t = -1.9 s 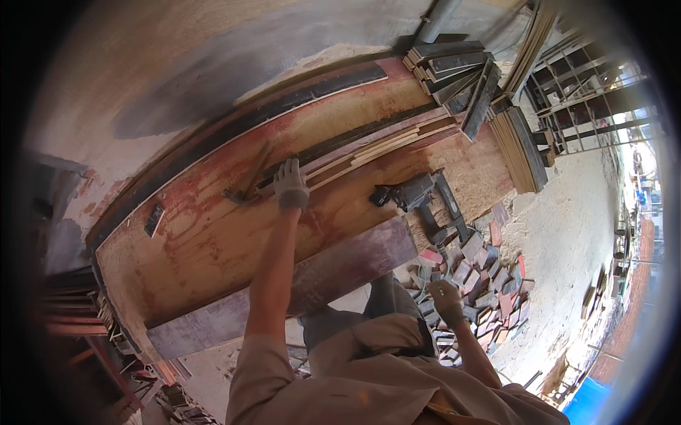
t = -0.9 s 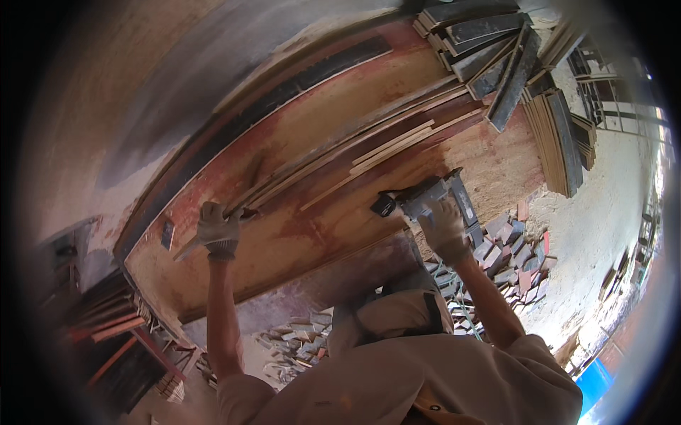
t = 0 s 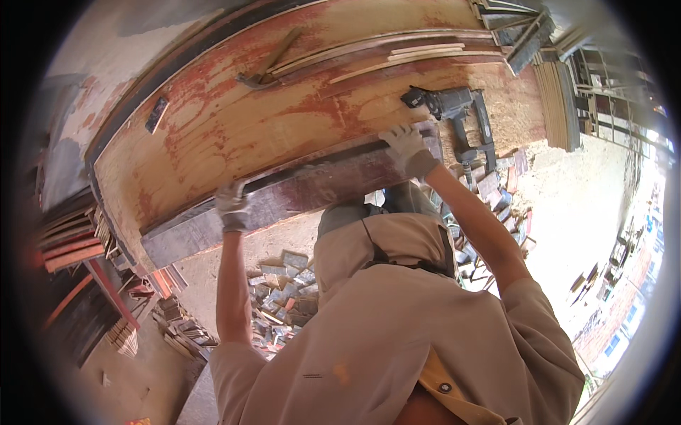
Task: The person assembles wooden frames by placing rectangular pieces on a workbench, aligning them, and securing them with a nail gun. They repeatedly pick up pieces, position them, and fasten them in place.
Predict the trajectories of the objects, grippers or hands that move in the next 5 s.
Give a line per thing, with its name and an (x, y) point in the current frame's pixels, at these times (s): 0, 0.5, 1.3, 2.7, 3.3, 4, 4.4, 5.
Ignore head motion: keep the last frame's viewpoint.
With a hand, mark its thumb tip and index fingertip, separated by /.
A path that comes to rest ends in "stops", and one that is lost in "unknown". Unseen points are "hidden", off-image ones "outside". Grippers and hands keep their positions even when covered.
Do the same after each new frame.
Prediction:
long dark wooden strip: (279, 176) (286, 174) (321, 151) (310, 158) (303, 161) (294, 165) stops
black tape measure: (412, 98) (412, 98) (460, 155) (471, 121) (490, 93) (492, 103) stops
pneumatic nail gun: (460, 115) (460, 115) (460, 115) (460, 115) (460, 115) (458, 114) (506, 157) (445, 151)
left hand: (249, 196)/(246, 178) (250, 195)/(244, 180) (424, 156)/(418, 153) (370, 150)/(368, 133) (374, 151)/(369, 136) (380, 150)/(373, 138) (379, 146)/(378, 135) (380, 149)/(378, 135)
right hand: (390, 153)/(388, 135) (409, 121)/(405, 106) (451, 160)/(445, 153) (463, 121)/(465, 122) (481, 88)/(488, 87) (443, 122)/(464, 113) (498, 151)/(496, 157) (447, 140)/(460, 148)

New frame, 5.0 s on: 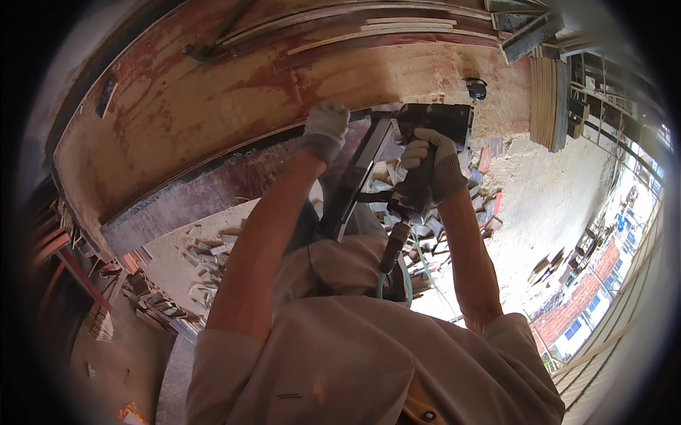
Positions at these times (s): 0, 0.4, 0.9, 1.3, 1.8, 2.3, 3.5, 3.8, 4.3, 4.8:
long dark wooden strip: (245, 149) (240, 152) (244, 146) (223, 156) (211, 161) (203, 160) (196, 163) (194, 161) (223, 143) (223, 143)
pneumatic nail gun: (413, 151) (407, 153) (375, 155) (336, 161) (266, 195) (201, 217) (118, 258) (105, 265) (96, 268) (167, 266)
left hand: (342, 127)/(341, 112) (316, 136)/(315, 116) (248, 155)/(244, 140) (250, 156)/(249, 140) (212, 173)/(208, 156) (186, 182)/(182, 166) (133, 214)/(126, 202) (129, 218)/(124, 207) (115, 235)/(106, 229) (158, 217)/(140, 205)
right hand: (418, 131)/(432, 143) (416, 127)/(429, 137) (384, 129)/(393, 136) (349, 135)/(358, 143) (310, 151)/(315, 159) (237, 168)/(243, 175) (138, 225)/(140, 234) (121, 234)/(123, 242) (108, 241)/(107, 245) (198, 242)/(204, 254)

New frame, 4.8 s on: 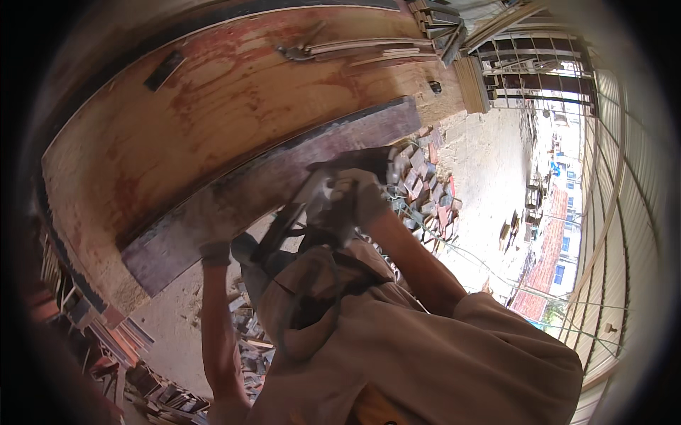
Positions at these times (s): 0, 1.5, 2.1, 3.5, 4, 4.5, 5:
long dark wooden strip: (271, 150) (281, 180) (310, 204) hidden (279, 191) stops
wide reddish plywood plank: (279, 173) (263, 175) (273, 189) (251, 166) stops
pneumatic nail gun: (335, 186) (425, 89) (428, 98) stops
claw hammer: (302, 42) (302, 42) (302, 42) hidden (426, 134) (374, 157) (385, 150)
left hand: (231, 207)/(212, 188) (320, 148)/(322, 134) (335, 177)/(344, 155) (362, 172)/(359, 151) (345, 177)/(345, 153) (345, 175)/(344, 151) (354, 176)/(356, 145)
right hand: (350, 169)/(361, 176) (418, 97)/(424, 86) (404, 100)/(401, 108) (335, 51)/(330, 39) (414, 153)/(412, 148) (384, 174)/(385, 177) (391, 167)/(396, 171)

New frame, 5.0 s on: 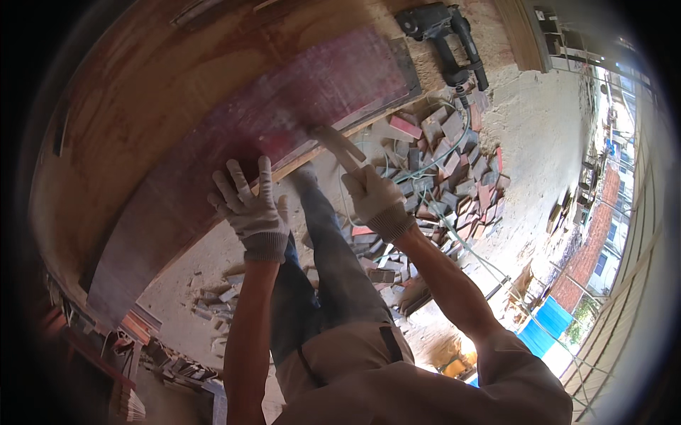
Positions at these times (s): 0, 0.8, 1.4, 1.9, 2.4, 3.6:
claw hammer: (335, 146) (395, 119) (234, 266) (165, 325) (157, 323) (112, 298)
left hand: (284, 196)/(262, 154) (294, 170)/(290, 139) (192, 258)/(171, 242) (157, 294)/(138, 284) (135, 316)/(111, 312) (153, 313)/(126, 305)
right hand: (348, 177)/(364, 179) (397, 134)/(404, 137) (291, 236)/(289, 238) (211, 297)/(218, 293) (209, 294)/(215, 288) (163, 257)/(175, 243)

